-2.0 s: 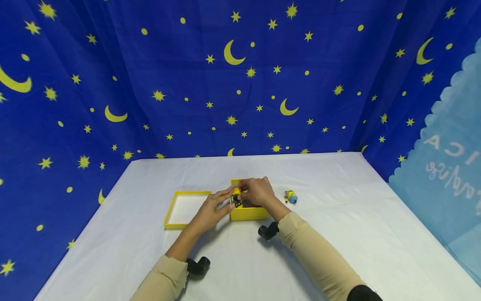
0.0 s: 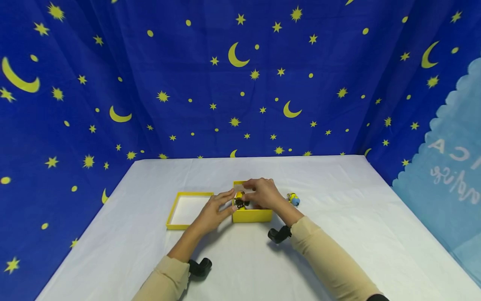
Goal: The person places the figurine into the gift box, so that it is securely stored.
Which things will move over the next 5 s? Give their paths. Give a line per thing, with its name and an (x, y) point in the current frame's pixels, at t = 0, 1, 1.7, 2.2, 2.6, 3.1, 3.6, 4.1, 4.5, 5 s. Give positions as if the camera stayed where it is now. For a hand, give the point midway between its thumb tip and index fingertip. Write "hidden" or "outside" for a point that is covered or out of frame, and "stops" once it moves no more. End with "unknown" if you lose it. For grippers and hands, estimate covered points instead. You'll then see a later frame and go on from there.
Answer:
right hand: (240, 191) (269, 183) (284, 188) (286, 193) (287, 196) (290, 197) stops

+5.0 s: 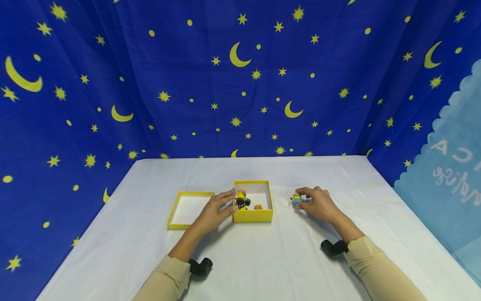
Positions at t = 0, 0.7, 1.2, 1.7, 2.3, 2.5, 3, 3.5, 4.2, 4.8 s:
yellow and blue minion figurine: (296, 200) (283, 190) (271, 186) (263, 187) (258, 191) (258, 192) (258, 196) stops
right hand: (294, 199) (280, 190) (268, 186) (260, 187) (256, 191) (256, 192) (255, 195) (255, 198) (254, 196) (256, 190)

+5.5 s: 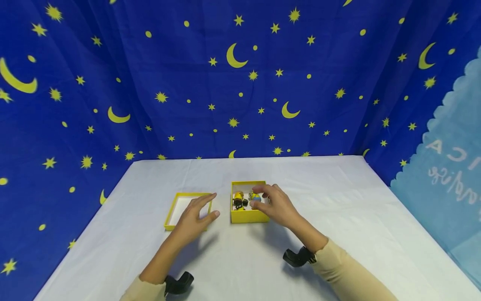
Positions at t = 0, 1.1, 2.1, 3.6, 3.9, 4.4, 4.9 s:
yellow gift box lid: (188, 211) (188, 211) (189, 212) (187, 207) (190, 200) (208, 188) (228, 180)
left hand: (216, 203) (174, 208) (169, 214) (166, 210) (169, 206) (186, 196) (206, 185)
right hand: (249, 197) (208, 215) (200, 217) (202, 213) (207, 207) (226, 197) (245, 186)

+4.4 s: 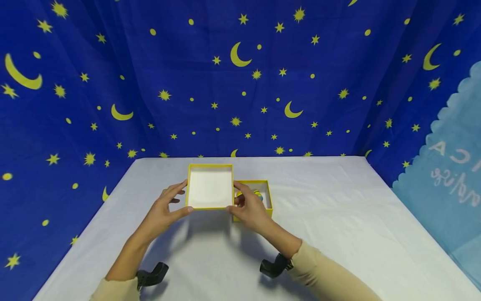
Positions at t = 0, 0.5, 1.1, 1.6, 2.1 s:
yellow gift box lid: (210, 186) (230, 178) (250, 175) (252, 184) (253, 189)
left hand: (189, 194) (209, 183) (228, 180) (231, 188) (232, 194)
right hand: (228, 196) (248, 185) (265, 177) (270, 185) (269, 193)

